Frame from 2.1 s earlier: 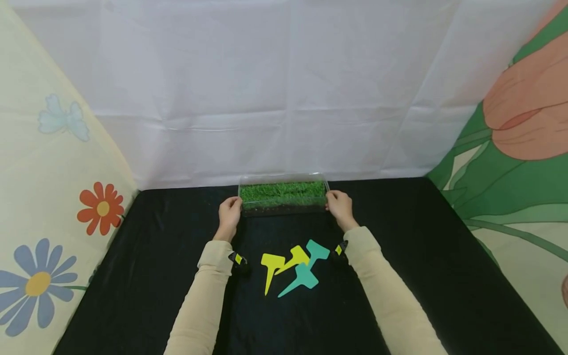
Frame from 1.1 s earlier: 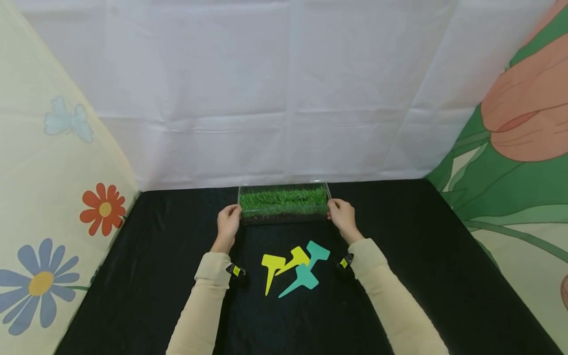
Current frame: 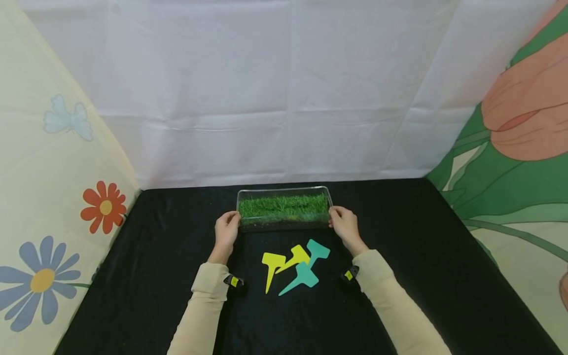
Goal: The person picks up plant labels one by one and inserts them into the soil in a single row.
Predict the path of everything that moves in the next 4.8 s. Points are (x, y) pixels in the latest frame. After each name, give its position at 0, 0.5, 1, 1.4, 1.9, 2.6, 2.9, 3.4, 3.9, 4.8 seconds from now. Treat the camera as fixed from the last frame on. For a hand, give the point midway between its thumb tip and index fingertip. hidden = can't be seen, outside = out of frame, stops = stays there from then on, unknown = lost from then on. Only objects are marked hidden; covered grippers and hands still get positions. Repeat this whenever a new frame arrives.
right hand: (342, 208) (343, 210) (343, 211) (344, 213) (343, 214) (345, 219) (347, 227) (346, 237) (340, 243) (339, 249)

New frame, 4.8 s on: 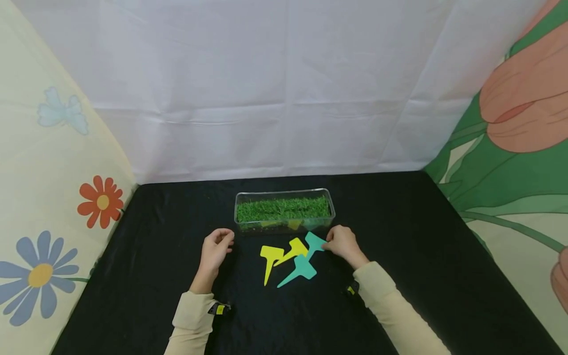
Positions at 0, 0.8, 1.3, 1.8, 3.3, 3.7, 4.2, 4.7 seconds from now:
teal T-shaped plant label: (314, 246) (314, 245) (310, 243) (310, 241) (297, 228) (289, 229) stops
left hand: (244, 233) (245, 234) (243, 234) (244, 234) (273, 226) (284, 220) (296, 223) (298, 225)
right hand: (338, 247) (338, 245) (334, 240) (333, 236) (318, 225) (311, 225) (308, 224) (307, 226)

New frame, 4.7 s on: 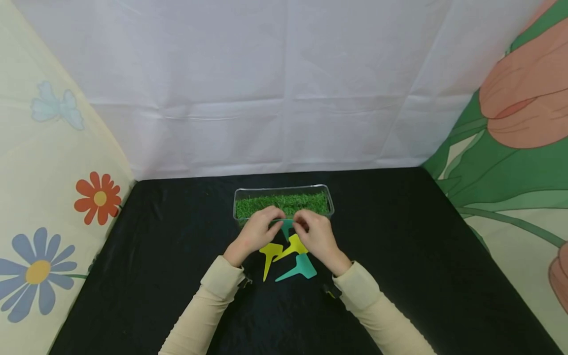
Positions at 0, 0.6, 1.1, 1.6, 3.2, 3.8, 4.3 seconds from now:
teal T-shaped plant label: (287, 226) (281, 223) (274, 214) (259, 203) (251, 197) stops
left hand: (296, 222) (291, 219) (281, 208) (267, 199) (260, 192) stops
right hand: (305, 222) (310, 226) (322, 231) (330, 235) unknown

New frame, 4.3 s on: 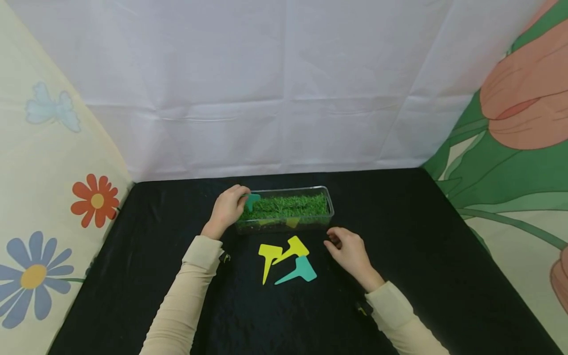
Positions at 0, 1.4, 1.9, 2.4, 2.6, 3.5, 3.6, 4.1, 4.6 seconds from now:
left hand: (261, 196) (262, 200) (263, 201) (262, 200) (262, 199) (251, 203) (250, 206) (243, 223) (242, 235)

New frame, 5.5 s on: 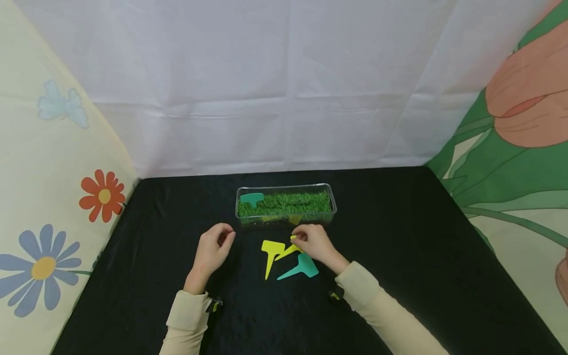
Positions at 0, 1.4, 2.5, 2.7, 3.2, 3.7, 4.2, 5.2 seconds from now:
yellow T-shaped plant label: (272, 252) (272, 252) (271, 252) (271, 251) (270, 249) (268, 248) (268, 244) (272, 233)
right hand: (303, 238) (292, 250) (292, 248) (290, 245) (289, 242) (287, 241) (286, 237) (291, 228)

